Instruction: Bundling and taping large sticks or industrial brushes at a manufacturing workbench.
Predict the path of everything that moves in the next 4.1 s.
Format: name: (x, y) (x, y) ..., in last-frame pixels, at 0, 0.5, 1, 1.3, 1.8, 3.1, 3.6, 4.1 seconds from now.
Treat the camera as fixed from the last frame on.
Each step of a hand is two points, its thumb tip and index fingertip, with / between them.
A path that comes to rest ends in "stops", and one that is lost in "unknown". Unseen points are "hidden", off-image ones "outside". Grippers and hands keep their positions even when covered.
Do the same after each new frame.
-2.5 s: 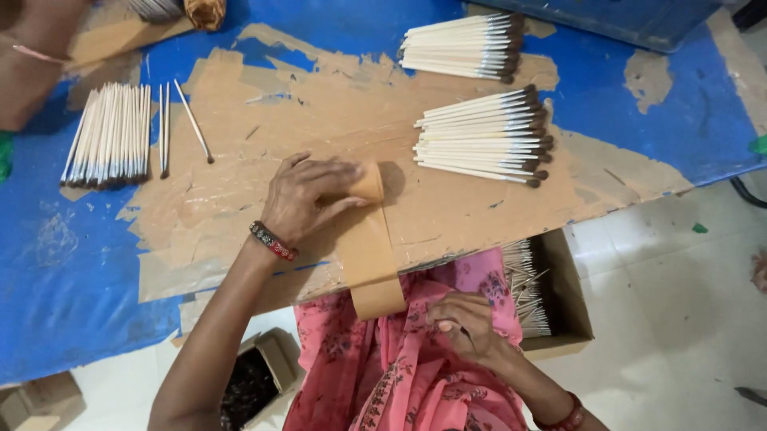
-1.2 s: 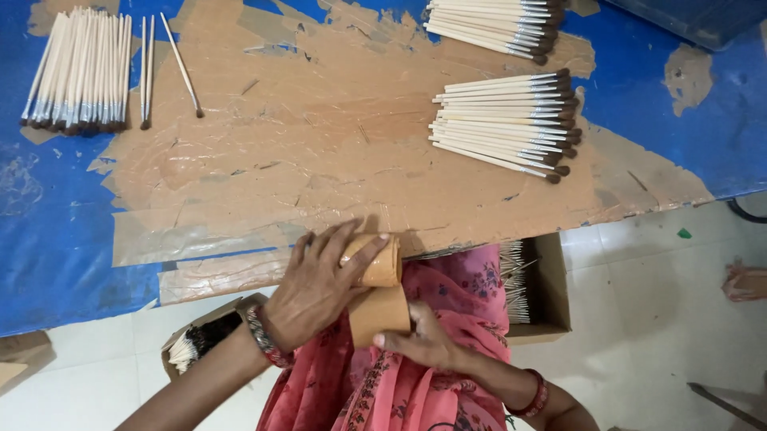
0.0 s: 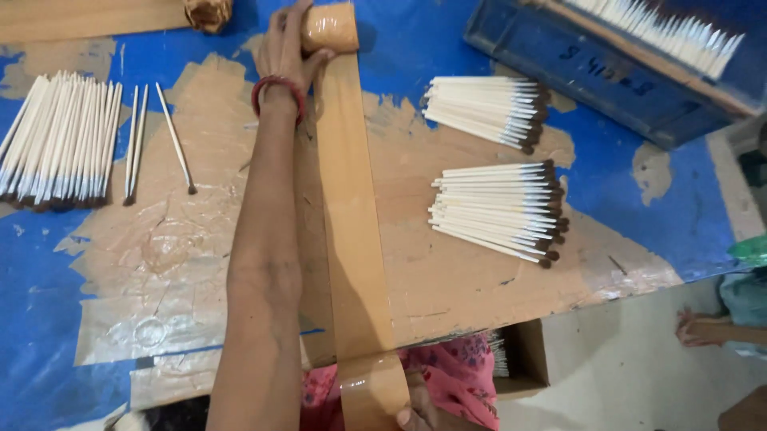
wound wad of brown tape: (330, 29) (332, 40) (351, 43) (357, 43) (351, 43) (354, 55) stops
brown packing tape roll: hidden (367, 372) (388, 381) stops
bunch of wooden-handled brushes: (501, 211) (501, 211) (501, 211) (501, 211) (508, 209) (380, 258) (493, 226) (387, 50)
left hand: (330, 56)/(312, 5) (328, 66)/outside (341, 69)/(330, 10) (348, 71)/(346, 14) (347, 71)/(345, 16) (349, 76)/(330, 24) unknown

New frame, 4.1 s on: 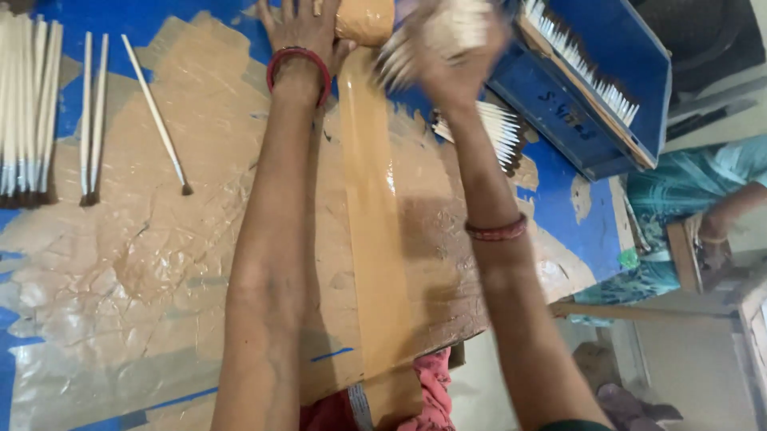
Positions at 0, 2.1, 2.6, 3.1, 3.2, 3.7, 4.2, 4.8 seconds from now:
wound wad of brown tape: (363, 19) hidden hidden hidden (354, 15) (343, 6) outside outside
bunch of wooden-handled brushes: (431, 42) (428, 300) (429, 309) hidden hidden hidden hidden hidden
bunch of wooden-handled brushes: (494, 132) (494, 132) (494, 132) (494, 132) (494, 132) (494, 132) (476, 129) (534, 154)
right hand: (405, 40)/(443, 16) (399, 310)/(402, 311) (395, 309)/(396, 305) (407, 314)/(408, 307) (428, 316)/(432, 308) (560, 206)/(570, 205) (455, 142)/(458, 89) (478, 152)/(482, 154)

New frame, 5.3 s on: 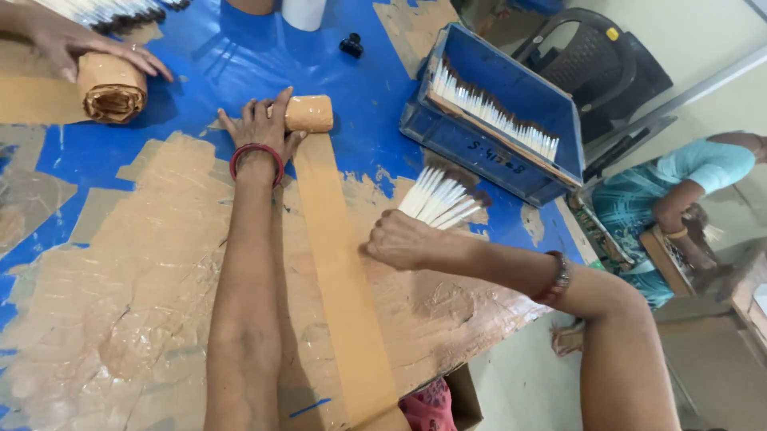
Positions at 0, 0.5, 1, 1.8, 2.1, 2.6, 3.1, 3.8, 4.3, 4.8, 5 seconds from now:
bunch of wooden-handled brushes: (429, 210) (319, 121) (322, 146) (376, 396) (374, 315) (337, 138) (340, 184) (415, 337) (354, 194) (331, 120) (347, 145)
right hand: (388, 237)/(388, 241) (294, 76)/(315, 88) (302, 125)/(321, 134) (361, 415)/(400, 420) (365, 310)/(389, 319) (314, 115)/(327, 116) (333, 171)/(341, 167) (404, 337)/(423, 339) (343, 168)/(354, 164) (319, 92)/(332, 90) (339, 125)/(352, 131)

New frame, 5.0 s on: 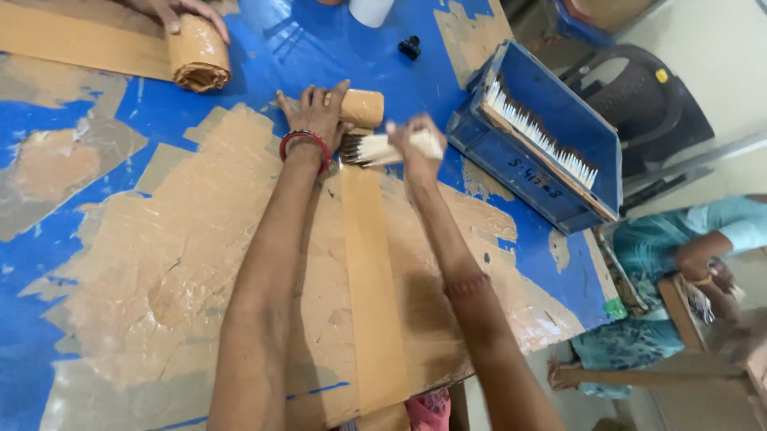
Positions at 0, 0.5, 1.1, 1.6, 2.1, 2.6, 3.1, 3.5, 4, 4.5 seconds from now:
bunch of wooden-handled brushes: (391, 146) (402, 287) (445, 397) (399, 295) (375, 131) (367, 181) (480, 417) (459, 326) (375, 182) (391, 134)
right hand: (389, 126)/(401, 133) (386, 281)/(403, 285) (456, 426)/outside (404, 269)/(422, 282) (365, 92)/(381, 102) (351, 159)/(368, 165) outside/(488, 423) (453, 301)/(463, 302) (351, 157)/(370, 150) (365, 116)/(378, 112)

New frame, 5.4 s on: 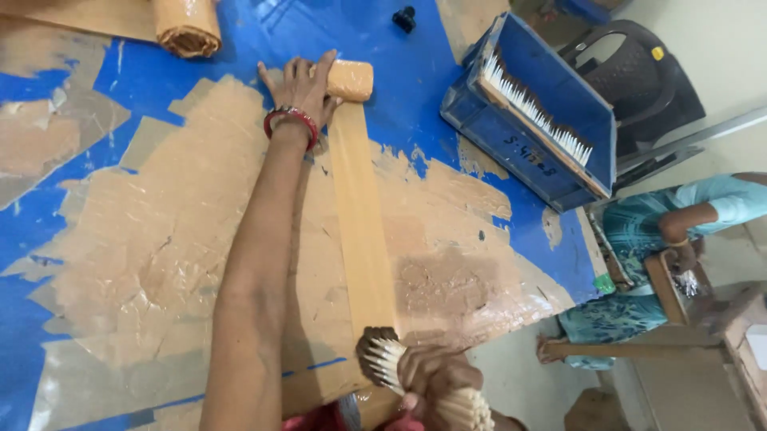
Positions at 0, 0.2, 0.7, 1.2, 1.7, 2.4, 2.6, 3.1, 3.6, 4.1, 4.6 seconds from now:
bunch of wooden-handled brushes: (422, 381) (446, 322) (364, 160) (374, 99) (399, 304) (416, 277) (389, 241) (365, 98) (392, 197) (477, 397) (398, 255)
right hand: (422, 391)/(445, 395) (425, 336)/(428, 336) (340, 141)/(358, 124) (356, 83)/(368, 76) (407, 305)/(408, 306) (413, 274)/(427, 291) (394, 213)/(399, 223) (366, 57)/(380, 73) (381, 181)/(399, 191) (491, 410)/(499, 421) (439, 261)/(414, 225)

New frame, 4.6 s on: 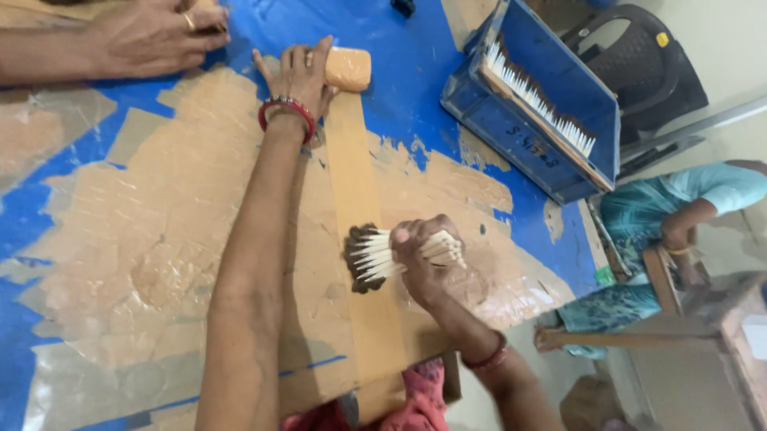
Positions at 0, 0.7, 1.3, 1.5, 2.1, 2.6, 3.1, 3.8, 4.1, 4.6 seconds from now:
wound wad of brown tape: (346, 68) (336, 57) (343, 67) (347, 72) (346, 70) (342, 65) (343, 70) (332, 78) stops
bunch of wooden-handled brushes: (404, 253) (352, 88) (401, 305) (455, 378) (397, 231) (362, 91) (379, 161) (411, 308) (340, 361) (387, 199)
left hand: (334, 93)/(326, 40) (332, 90)/(324, 36) (333, 92)/(326, 39) (334, 94)/(328, 42) (331, 91)/(325, 38) (328, 88)/(321, 35) (331, 90)/(323, 35) (321, 96)/(311, 47) (325, 96)/(311, 52) (324, 96)/(307, 55)
right hand: (446, 258)/(419, 222) (340, 62)/(352, 58) (396, 289)/(413, 291) (455, 397)/(469, 391) (395, 183)/(409, 180) (358, 52)/(371, 64) (367, 139)/(381, 142) (395, 297)/(402, 300) (309, 417)/(309, 407) (370, 175)/(382, 170)

